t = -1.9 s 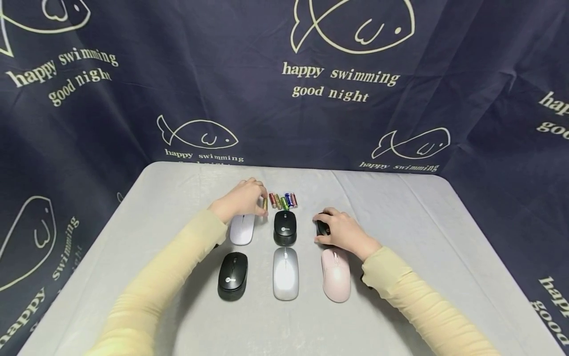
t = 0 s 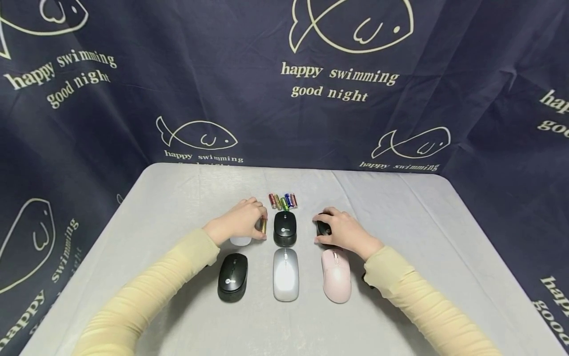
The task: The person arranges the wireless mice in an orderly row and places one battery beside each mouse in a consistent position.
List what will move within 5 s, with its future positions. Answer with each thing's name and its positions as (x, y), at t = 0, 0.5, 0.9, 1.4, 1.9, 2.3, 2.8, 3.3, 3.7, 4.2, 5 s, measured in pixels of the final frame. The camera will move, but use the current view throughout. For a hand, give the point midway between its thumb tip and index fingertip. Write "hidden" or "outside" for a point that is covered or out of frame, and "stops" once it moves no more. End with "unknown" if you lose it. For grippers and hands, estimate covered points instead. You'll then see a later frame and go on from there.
left hand: (270, 231) (264, 232) (256, 239) (253, 241) stops
right hand: (320, 231) (320, 228) (320, 223) (303, 204) (285, 196) (281, 195) (273, 200) (275, 203) (274, 203) (274, 204) (278, 195)

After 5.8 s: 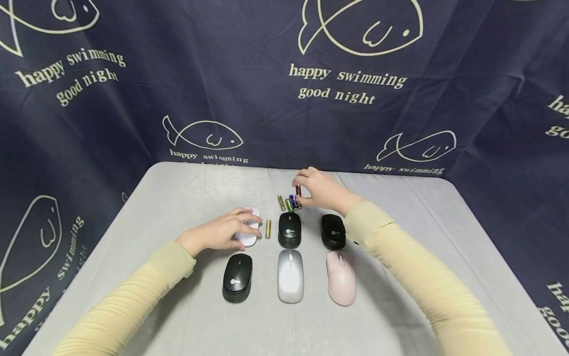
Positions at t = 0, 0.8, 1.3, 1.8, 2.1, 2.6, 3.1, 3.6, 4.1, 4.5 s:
red battery: (299, 192) (309, 209) (308, 220) (307, 228) stops
right hand: (301, 194) (312, 210) (312, 221) (310, 231) (310, 233) (310, 235) (310, 235) (311, 227) (304, 215) (296, 208)

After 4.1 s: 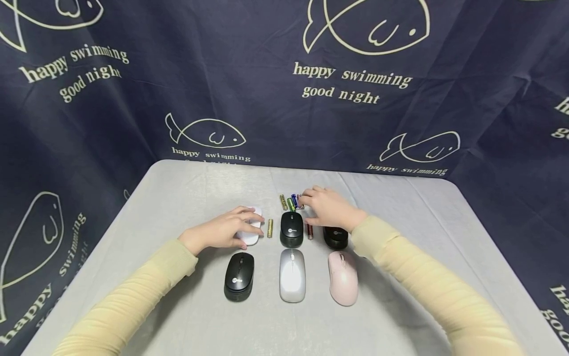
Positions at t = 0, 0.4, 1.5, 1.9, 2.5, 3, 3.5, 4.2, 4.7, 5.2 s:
gold battery: (284, 202) (284, 202) (284, 202) (284, 202) (284, 202) (285, 202) (286, 201) (293, 193) (303, 191) (316, 192)
right hand: (307, 214) (299, 207) (289, 203) (286, 204) (286, 205) (287, 206) (287, 204) (295, 197) (306, 195) (319, 196)

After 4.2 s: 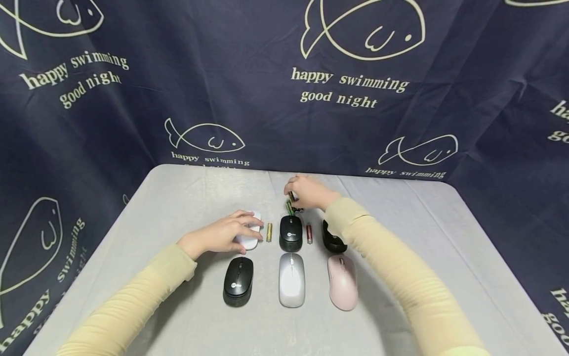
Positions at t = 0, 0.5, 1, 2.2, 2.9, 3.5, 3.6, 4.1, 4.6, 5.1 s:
gold battery: (292, 197) (302, 195) (314, 195) (345, 203) (358, 219) (355, 231) (355, 232) stops
right hand: (294, 200) (304, 198) (317, 199) (348, 204) (361, 221) (359, 233) (358, 234) stops

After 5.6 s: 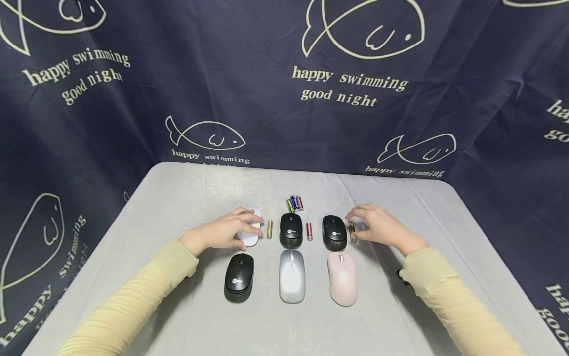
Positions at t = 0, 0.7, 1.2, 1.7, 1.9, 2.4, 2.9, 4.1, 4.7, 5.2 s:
right hand: (356, 228) (343, 213) (334, 199) (320, 192) (316, 193) (309, 200) (303, 203) (304, 206) (304, 206) (303, 200)

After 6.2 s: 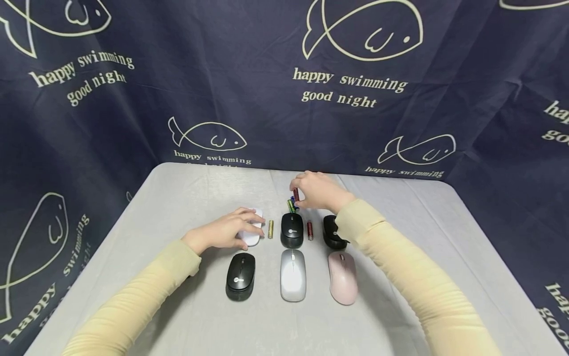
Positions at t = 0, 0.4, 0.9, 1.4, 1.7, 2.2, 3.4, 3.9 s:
red battery: (296, 195) (294, 202) (289, 214) (283, 229) (279, 238) (273, 256) (266, 269) (266, 269)
right hand: (299, 199) (297, 206) (292, 218) (285, 232) (282, 242) (276, 259) (270, 273) (270, 274)

